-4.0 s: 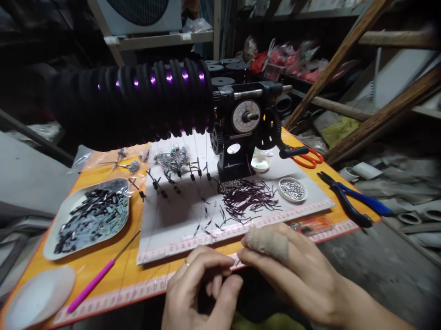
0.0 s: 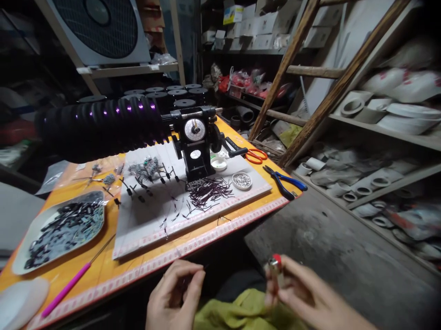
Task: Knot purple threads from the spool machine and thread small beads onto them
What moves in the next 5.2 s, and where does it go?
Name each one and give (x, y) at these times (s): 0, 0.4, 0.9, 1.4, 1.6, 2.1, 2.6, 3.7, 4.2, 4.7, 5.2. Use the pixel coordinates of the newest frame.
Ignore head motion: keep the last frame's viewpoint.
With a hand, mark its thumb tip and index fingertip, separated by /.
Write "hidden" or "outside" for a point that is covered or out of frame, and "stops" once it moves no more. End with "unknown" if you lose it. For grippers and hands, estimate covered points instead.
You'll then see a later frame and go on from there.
orange lighter with red button: (278, 273) (227, 284) (218, 277) (216, 284) (251, 252) (252, 210) stops
thin purple thread: hidden (200, 278) (201, 284) (203, 282) (200, 283) (196, 290) (197, 290) (180, 325) (196, 306) (198, 295) (198, 295)
left hand: (205, 270)/(201, 275) (195, 282)/(195, 287) (194, 288)/(197, 291) (198, 290)/(202, 293) (194, 285)/(193, 294) (189, 290)/(190, 298) (183, 299)/(192, 293) (166, 322)/(175, 285) (190, 307)/(193, 319) (190, 304)/(194, 307) (189, 309)/(194, 313)
right hand: (282, 287)/(265, 268) (234, 260)/(222, 297) (214, 256)/(219, 297) (211, 260)/(215, 306) (252, 242)/(232, 248) (251, 228)/(246, 213) (202, 282)/(198, 284) (193, 328)/outside (204, 287)/(203, 282) (197, 289)/(199, 273) (195, 300)/(197, 274)

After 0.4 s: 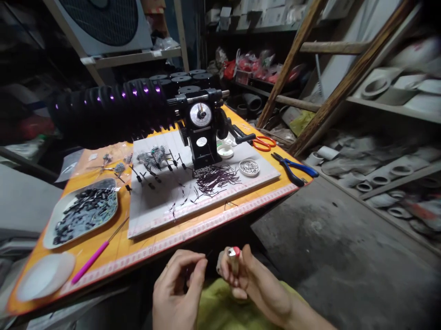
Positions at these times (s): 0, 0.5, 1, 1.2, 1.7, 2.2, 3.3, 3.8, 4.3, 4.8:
orange lighter with red button: (234, 262) (226, 256) (224, 263) (258, 235) (260, 195) stops
thin purple thread: (209, 257) (210, 261) (212, 259) (209, 260) (205, 265) (207, 265) (192, 293) (205, 279) (207, 269) (208, 269)
left hand: (204, 260)/(205, 264) (204, 265)/(206, 267) (207, 267)/(211, 269) (203, 261)/(202, 269) (199, 264)/(200, 272) (194, 272)/(202, 268) (179, 289)/(186, 260) (200, 280)/(203, 290) (200, 277)/(204, 279) (200, 281)/(204, 284)
right hand: (242, 240)/(230, 274) (222, 237)/(227, 274) (219, 240)/(223, 281) (259, 224)/(239, 231) (258, 212)/(254, 197) (211, 258)/(207, 260) (203, 296)/(192, 305) (213, 262)/(212, 259) (207, 263)/(208, 251) (205, 272)/(206, 251)

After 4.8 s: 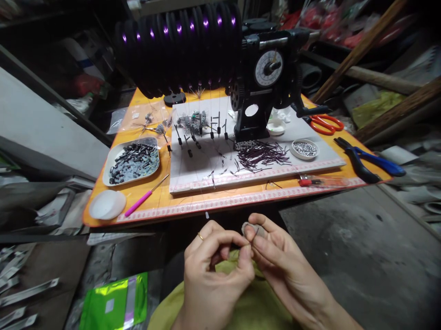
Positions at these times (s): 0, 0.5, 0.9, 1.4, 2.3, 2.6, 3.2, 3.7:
thin purple thread: (254, 237) (254, 240) (254, 241) (253, 245) (242, 248) (245, 251) (246, 254) (249, 247)
left hand: (242, 246)/(248, 249) (240, 246)/(247, 252) (237, 248)/(246, 252) (243, 250)/(251, 251) (236, 249)/(240, 243) (235, 252)/(244, 259) (237, 253)/(243, 261) (236, 253)/(247, 250)
right hand: (255, 239)/(251, 221) (255, 241)/(252, 224) (253, 244)/(253, 227) (254, 243)/(254, 224) (250, 244)/(254, 225) (250, 244)/(255, 226) (248, 254)/(253, 236) (249, 247)/(250, 245)

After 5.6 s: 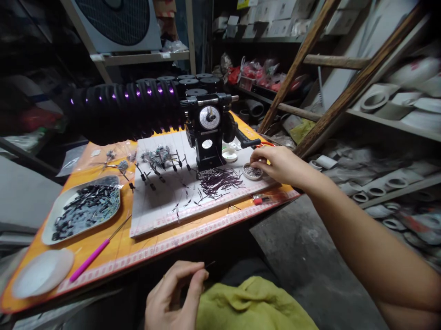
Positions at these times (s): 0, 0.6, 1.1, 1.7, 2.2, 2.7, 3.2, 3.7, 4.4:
thin purple thread: (210, 264) (210, 264) (205, 271) (203, 270) (201, 274) (202, 274) (202, 272) (204, 274) (209, 300)
small silver bead: hidden (243, 223) (215, 266) (214, 267) (208, 273) (209, 271) (211, 266) (209, 274) hidden
left hand: (205, 270)/(203, 271) (207, 268)/(205, 270) (198, 273)/(200, 277) (198, 272)/(197, 278) (197, 278)/(197, 282) (197, 278)/(197, 281) (196, 277)/(196, 281) (197, 280)/(200, 283) (203, 301)/(206, 297)
right hand: (252, 164)/(249, 167) (244, 227)/(247, 221) (217, 266)/(206, 261) (212, 271)/(214, 266) (209, 280)/(213, 279) (210, 277)/(214, 276) (220, 273)/(215, 275) (227, 288)/(207, 280) (214, 308)/(220, 305)

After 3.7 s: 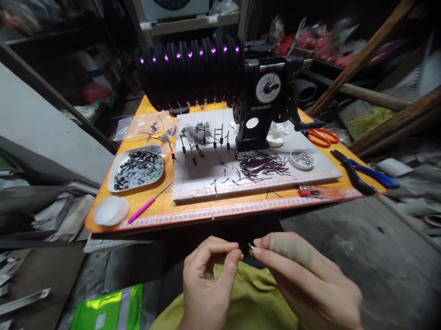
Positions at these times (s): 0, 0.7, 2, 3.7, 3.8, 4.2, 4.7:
thin purple thread: (245, 246) (251, 268) (241, 226) (254, 207) stops
left hand: (236, 249)/(239, 252) (250, 267)/(247, 266) (217, 228)/(224, 227) unknown
right hand: (266, 264)/(254, 250) (255, 277)/(263, 276) (279, 216)/(276, 226) (299, 218)/(286, 201) (299, 219)/(286, 202) (296, 223)/(287, 201) (296, 224)/(287, 201)

